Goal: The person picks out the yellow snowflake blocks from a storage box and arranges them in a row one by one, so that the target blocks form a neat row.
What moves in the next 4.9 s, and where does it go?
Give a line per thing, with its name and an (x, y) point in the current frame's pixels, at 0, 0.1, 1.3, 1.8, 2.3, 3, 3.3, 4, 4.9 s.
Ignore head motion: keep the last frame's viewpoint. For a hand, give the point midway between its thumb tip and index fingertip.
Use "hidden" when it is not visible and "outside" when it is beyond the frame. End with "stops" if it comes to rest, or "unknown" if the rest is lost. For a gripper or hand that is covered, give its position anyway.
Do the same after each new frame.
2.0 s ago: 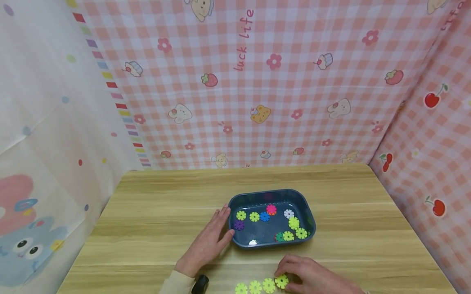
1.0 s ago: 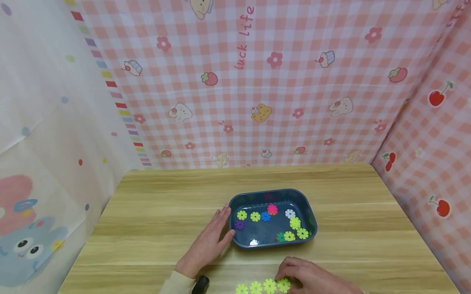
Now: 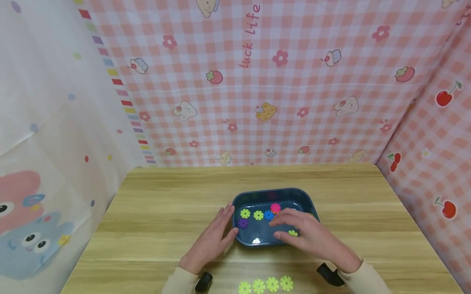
right hand: (269, 227) (266, 222) (246, 208) (242, 211) (241, 212) (243, 214) (243, 214) (244, 217) (244, 206)

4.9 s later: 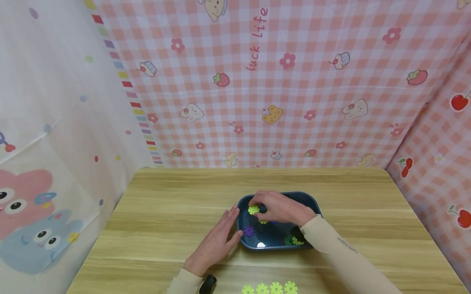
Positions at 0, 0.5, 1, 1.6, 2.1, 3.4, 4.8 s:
yellow snowflake block: (253, 210) (259, 205) (265, 206) (273, 217) (283, 227) (306, 267) (306, 288)
right hand: (249, 209) (255, 204) (261, 206) (269, 215) (278, 226) (301, 265) (300, 281)

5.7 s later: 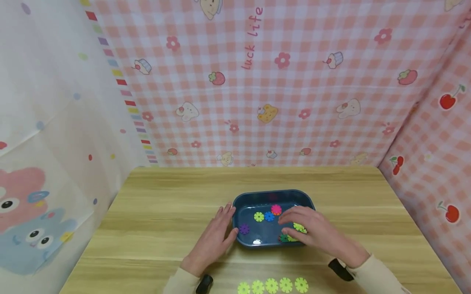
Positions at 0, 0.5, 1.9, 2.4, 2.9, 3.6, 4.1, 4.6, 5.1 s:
yellow snowflake block: (259, 216) (259, 216) (258, 218) (260, 217) (263, 209) (283, 219) (306, 242) (314, 263) (317, 278)
right hand: (278, 225) (263, 206) (255, 217) (256, 215) (260, 207) (279, 218) (301, 240) (308, 259) (308, 273)

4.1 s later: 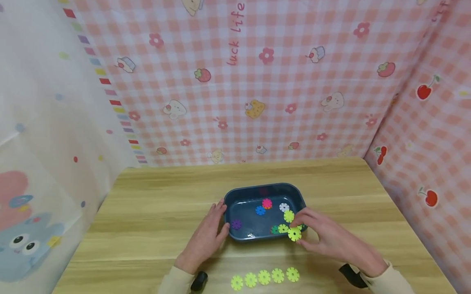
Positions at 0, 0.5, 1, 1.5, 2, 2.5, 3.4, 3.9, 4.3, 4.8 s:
yellow snowflake block: (294, 234) (303, 253) (307, 267) (306, 271) stops
left hand: (227, 211) (227, 211) (227, 211) (227, 211) (227, 212) (227, 212) (266, 208) (279, 216) (282, 222) (283, 226)
right hand: (290, 232) (298, 249) (298, 263) (299, 268) (299, 268) (299, 267) (297, 207) stops

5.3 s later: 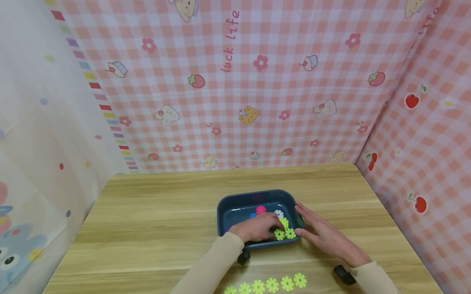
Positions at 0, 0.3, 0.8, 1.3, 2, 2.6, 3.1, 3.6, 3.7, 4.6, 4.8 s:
yellow snowflake block: (279, 234) (279, 233) (279, 225) (273, 221) (261, 227) (244, 236) (230, 246) (222, 259) (221, 262) (218, 285) (217, 289)
left hand: (278, 231) (278, 229) (278, 222) (273, 219) (262, 225) (244, 234) (230, 243) (223, 254) (222, 256) (222, 279) (221, 282)

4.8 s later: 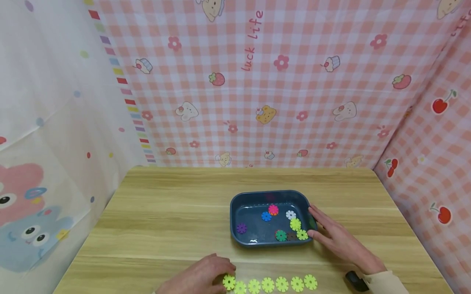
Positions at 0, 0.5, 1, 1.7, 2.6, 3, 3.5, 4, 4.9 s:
left hand: (232, 276) (231, 279) (230, 278) (249, 255) (285, 225) (292, 217) (298, 214) (298, 213) (295, 221)

